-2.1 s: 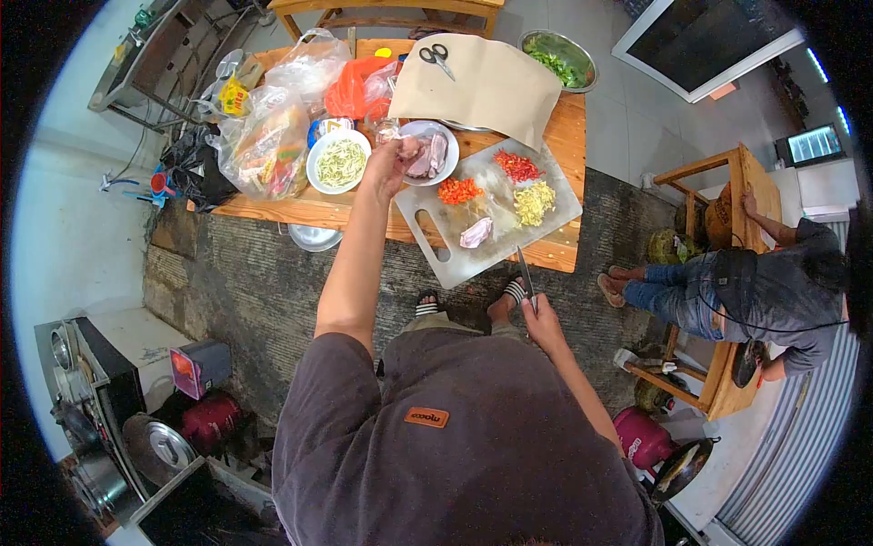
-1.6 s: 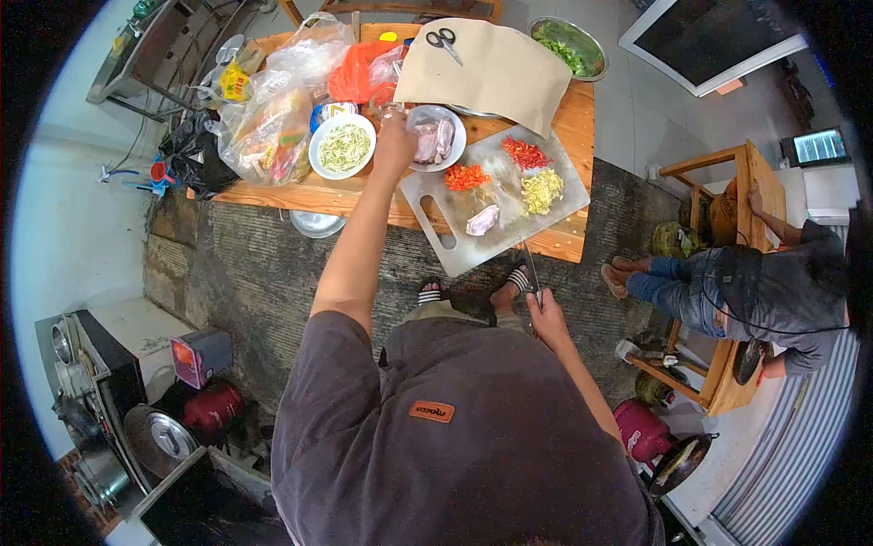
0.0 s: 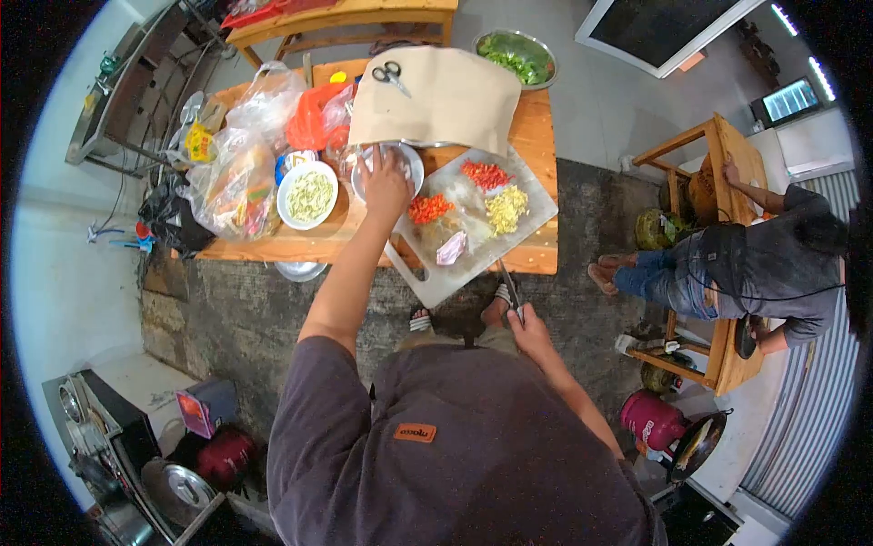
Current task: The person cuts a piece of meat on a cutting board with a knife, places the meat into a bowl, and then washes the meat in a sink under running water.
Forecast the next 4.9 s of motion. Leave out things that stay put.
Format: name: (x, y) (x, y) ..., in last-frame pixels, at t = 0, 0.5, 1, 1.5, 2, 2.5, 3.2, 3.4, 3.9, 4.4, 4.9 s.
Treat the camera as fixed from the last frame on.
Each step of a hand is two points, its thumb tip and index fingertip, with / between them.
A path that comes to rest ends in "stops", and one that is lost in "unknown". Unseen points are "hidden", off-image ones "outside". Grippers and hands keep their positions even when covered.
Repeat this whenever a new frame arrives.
kitchen knife: (510, 287) (509, 283) (505, 282) (507, 283) (505, 279) (507, 285) (485, 240) (485, 231) (472, 215) stops
white bowl for chicken: (389, 173) (389, 173) (389, 173) (389, 173) (389, 173) (389, 173) (387, 176) (387, 174) (387, 175) (378, 189) (346, 283)
single raw chicken wing: (452, 247) (452, 247) (452, 247) (457, 246) (457, 236) (387, 177) hidden hidden hidden hidden hidden
pile of raw chicken pieces: (386, 171) (384, 174) (381, 174) (383, 180) (383, 180) (383, 180) (388, 177) (388, 177) (389, 176) (381, 189) (352, 279)
left hand: (408, 180)/(400, 162) (413, 179)/(399, 158) (419, 187)/(397, 163) (460, 252)/(446, 239) (458, 251)/(450, 236) (422, 192)/(407, 184) (366, 191)/(357, 199) (369, 192)/(355, 196) (371, 188)/(370, 187) (360, 198)/(356, 203) (328, 300)/(327, 297)
right hand: (513, 310)/(523, 318) (510, 305)/(516, 310) (506, 306)/(512, 311) (508, 305)/(516, 311) (504, 302)/(512, 299) (508, 308)/(517, 313) (486, 267)/(496, 259) (479, 267)/(490, 248) (473, 256)/(482, 228) (466, 266)/(476, 236) (468, 300)/(472, 277)

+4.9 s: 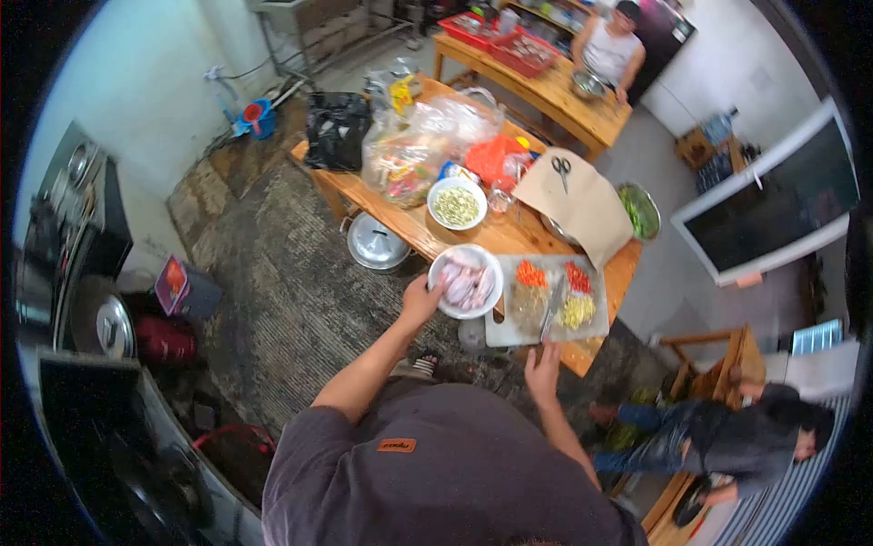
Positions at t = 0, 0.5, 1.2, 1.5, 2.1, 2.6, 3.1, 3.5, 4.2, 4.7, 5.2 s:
white bowl for chicken: (465, 281) (329, 348) (201, 294) (186, 266) (188, 140) (245, 69) (294, 31) (345, 4) outside outside outside
pile of raw chicken pieces: (465, 283) (330, 347) (205, 295) (190, 268) (190, 143) (245, 71) (295, 33) (346, 5) outside outside outside
left hand: (445, 282)/(438, 281) (312, 366)/(312, 362) (194, 310)/(196, 309) (181, 284)/(182, 282) (178, 155)/(181, 154) (234, 78)/(235, 80) (282, 39)/(284, 39) (333, 10)/(333, 13) outside outside (301, 2)/(300, 6)
right hand: (534, 351)/(547, 337) (447, 333)/(450, 319) (219, 221)/(225, 225) (143, 125)/(152, 133) outside outside outside outside outside outside outside

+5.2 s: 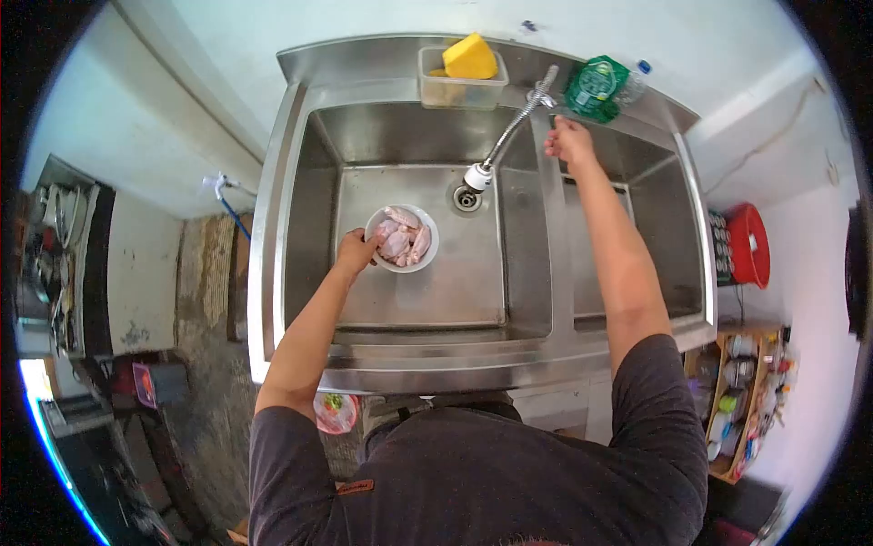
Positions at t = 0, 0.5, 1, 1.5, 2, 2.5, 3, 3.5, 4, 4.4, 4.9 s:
white bowl for chicken: (402, 238) (427, 238) stops
pile of raw chicken pieces: (402, 238) (427, 238) (429, 237) (413, 242) stops
chrome faucet handle: (547, 101) (540, 98) (536, 97) stops
left hand: (383, 235)/(376, 241) (408, 238)/(399, 238) (409, 239)/(404, 242) (417, 190)/(437, 193) (422, 203)/(422, 206) (433, 223)/(437, 242) (456, 219)/(451, 221) (451, 216)/(454, 226) (435, 229)/(438, 245) (445, 205)/(462, 210) (436, 193)/(458, 201)
right hand: (558, 116)/(553, 123) (544, 95)/(541, 102) (528, 99)/(540, 93) (442, 185)/(435, 189) (446, 193)/(444, 188) (465, 172)/(446, 168) (472, 187)/(452, 184) (466, 186)/(451, 183) (443, 209)/(444, 210) (455, 191)/(442, 200) (432, 213)/(436, 206)

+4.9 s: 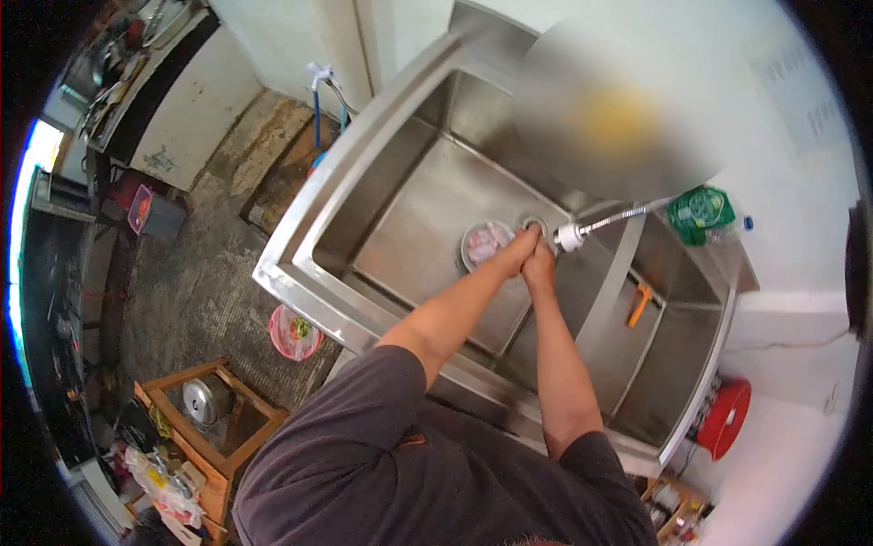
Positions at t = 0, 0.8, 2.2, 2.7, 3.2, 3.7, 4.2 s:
left hand: (526, 219)/(539, 237) (458, 224)/(443, 223) (475, 220)/(463, 217) stops
right hand: (522, 237)/(526, 232) (473, 256)/(497, 233) (486, 255)/(499, 231) (476, 261)/(487, 237) (488, 262)/(492, 242) (485, 249)/(497, 232) (474, 261)/(482, 237)

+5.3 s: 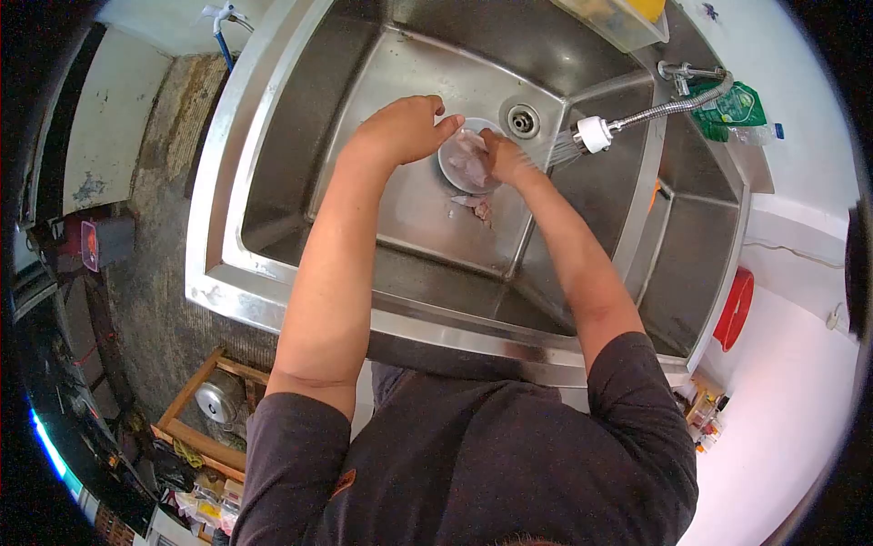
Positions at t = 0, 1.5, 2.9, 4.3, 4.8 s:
right hand: (480, 154)/(479, 136) (481, 145)/(480, 136) (477, 155)/(484, 134) (491, 133)/(499, 134) (461, 174)/(467, 145)

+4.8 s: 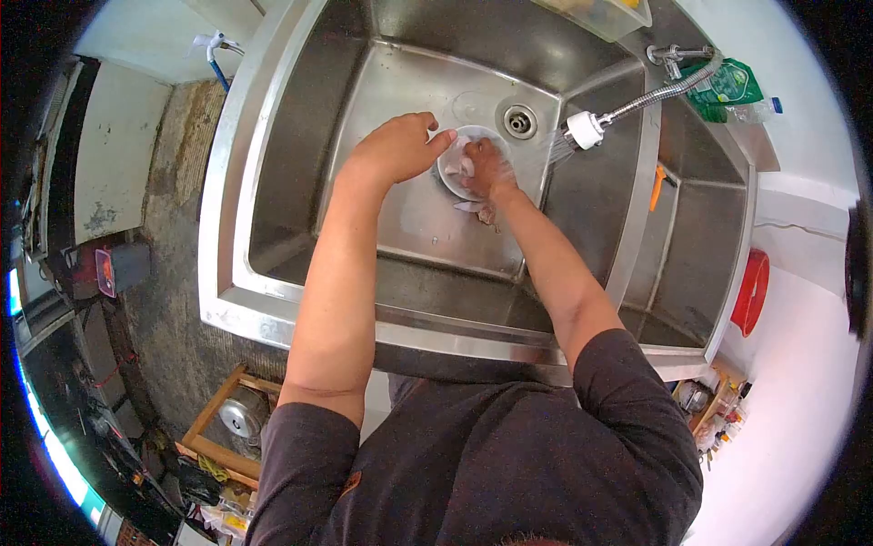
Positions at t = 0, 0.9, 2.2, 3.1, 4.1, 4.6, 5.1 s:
pile of raw chicken pieces: (467, 164) (462, 165) (464, 158) (464, 169) (457, 200) (457, 215) (468, 219)
right hand: (461, 181)/(464, 151) (465, 176)/(467, 151) (466, 168)/(463, 147) (461, 167)/(462, 138) (456, 210)/(459, 190) (459, 211)/(468, 182) (469, 181)/(461, 165)

